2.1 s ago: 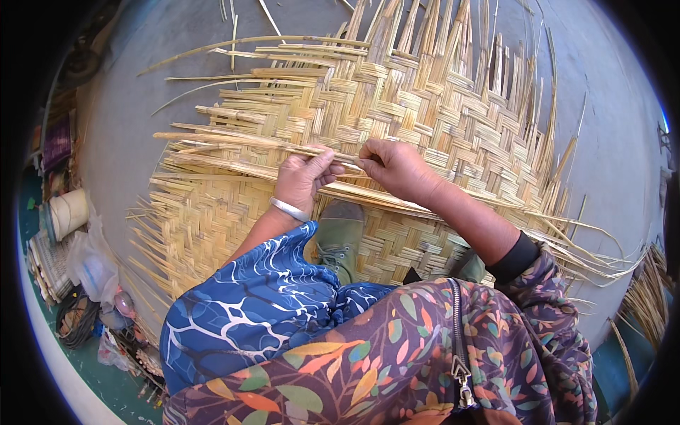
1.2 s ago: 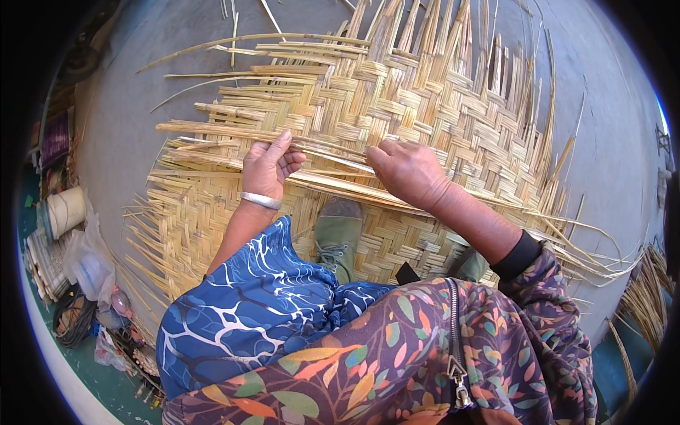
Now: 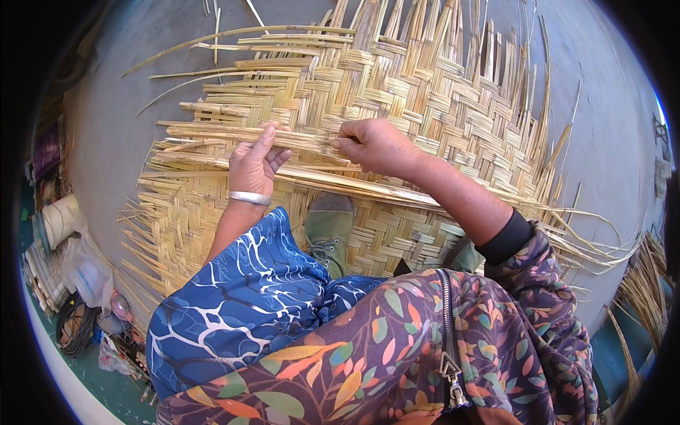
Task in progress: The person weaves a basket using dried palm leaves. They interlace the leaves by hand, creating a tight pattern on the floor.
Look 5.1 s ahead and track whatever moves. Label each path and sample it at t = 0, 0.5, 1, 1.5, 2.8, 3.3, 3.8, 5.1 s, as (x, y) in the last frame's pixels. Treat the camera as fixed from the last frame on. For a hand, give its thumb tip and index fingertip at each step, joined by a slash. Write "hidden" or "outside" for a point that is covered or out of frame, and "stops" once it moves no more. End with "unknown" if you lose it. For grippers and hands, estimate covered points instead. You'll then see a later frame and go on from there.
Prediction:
bunch of long dried palm leaf strips: (319, 142) (332, 142) (343, 144) (343, 147) (412, 102) (388, 111) (363, 118) outside
left hand: (267, 130)/(274, 123) (280, 133)/(294, 128) (284, 123)/(288, 120) (312, 134)/(322, 128) (178, 45)/(191, 32) (130, 50)/(143, 38) (123, 62)/(138, 47) unknown
right hand: (334, 147)/(345, 149) (347, 148)/(355, 149) (366, 153)/(378, 159) (361, 158)/(372, 161) (529, 195)/(529, 189) (484, 182)/(482, 163) (473, 175)/(465, 170) (460, 178)/(461, 143)

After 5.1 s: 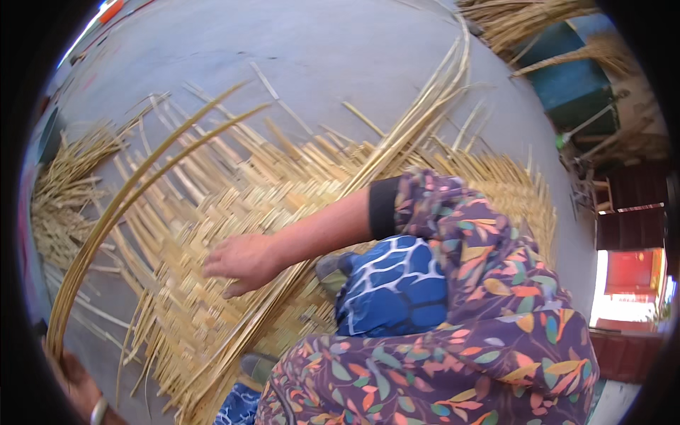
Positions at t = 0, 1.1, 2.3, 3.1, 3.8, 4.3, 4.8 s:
bunch of long dried palm leaf strips: (112, 212) (194, 239) (213, 238) (197, 237) (179, 257) (176, 259) (174, 259)
left hand: (57, 342)/(47, 327) (176, 255)/(196, 263) (215, 292)/(217, 296) (210, 274)/(214, 277) (166, 235)/(170, 236) (162, 235)/(166, 235) (158, 231)/(162, 232)
right hand: (230, 294)/(209, 273) (190, 213)/(190, 230) (212, 180)/(213, 187) (179, 178)/(187, 184) (206, 199)/(210, 192) (194, 193)/(196, 190) (175, 186)/(177, 181)

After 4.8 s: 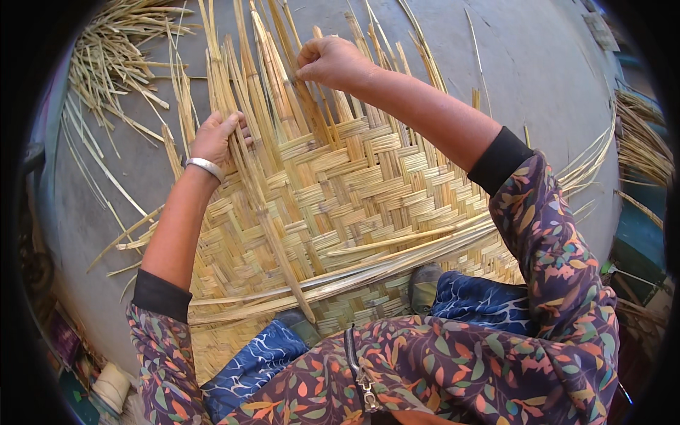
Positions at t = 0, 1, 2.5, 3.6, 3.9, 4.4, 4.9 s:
bunch of long dried palm leaf strips: (240, 152) (243, 157) (241, 149) (267, 85) (284, 107) (295, 131) (284, 131)
left hand: (237, 111)/(241, 114) (237, 114)/(241, 117) (240, 112)/(243, 113) (252, 117)/(256, 118) (240, 132)/(236, 141) (242, 151)/(235, 157) (251, 156)/(243, 132)
right hand: (300, 75)/(303, 70) (303, 112)/(307, 103) (292, 92)/(296, 88) (309, 29)/(306, 31) (351, 73)/(352, 74) (360, 104)/(359, 107) (332, 91)/(335, 93)

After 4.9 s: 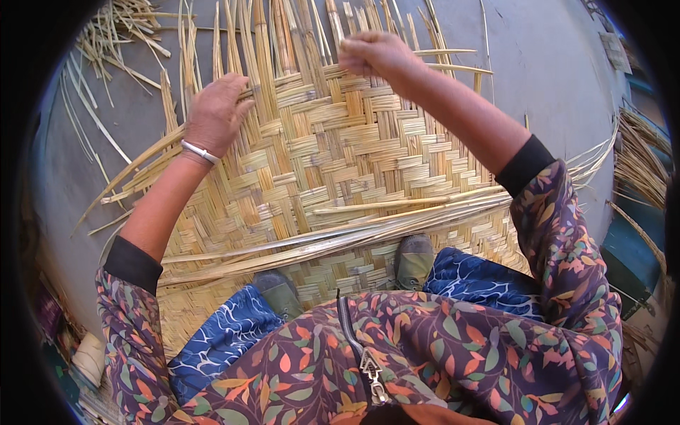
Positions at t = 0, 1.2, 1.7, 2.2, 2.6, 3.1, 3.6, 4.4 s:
left hand: (249, 103)/(244, 78) (268, 133)/(267, 95) (293, 132)/(273, 87) (290, 132)/(273, 86) (288, 133)/(275, 87) (287, 132)/(276, 86) (290, 135)/(276, 89) (289, 146)/(275, 95)
right hand: (340, 46)/(343, 51) (293, 45)/(302, 35) (305, 67)/(315, 32) (302, 125)/(299, 77) (301, 127)/(295, 79) (302, 129)/(293, 78) (301, 129)/(289, 82) (341, 69)/(355, 66)

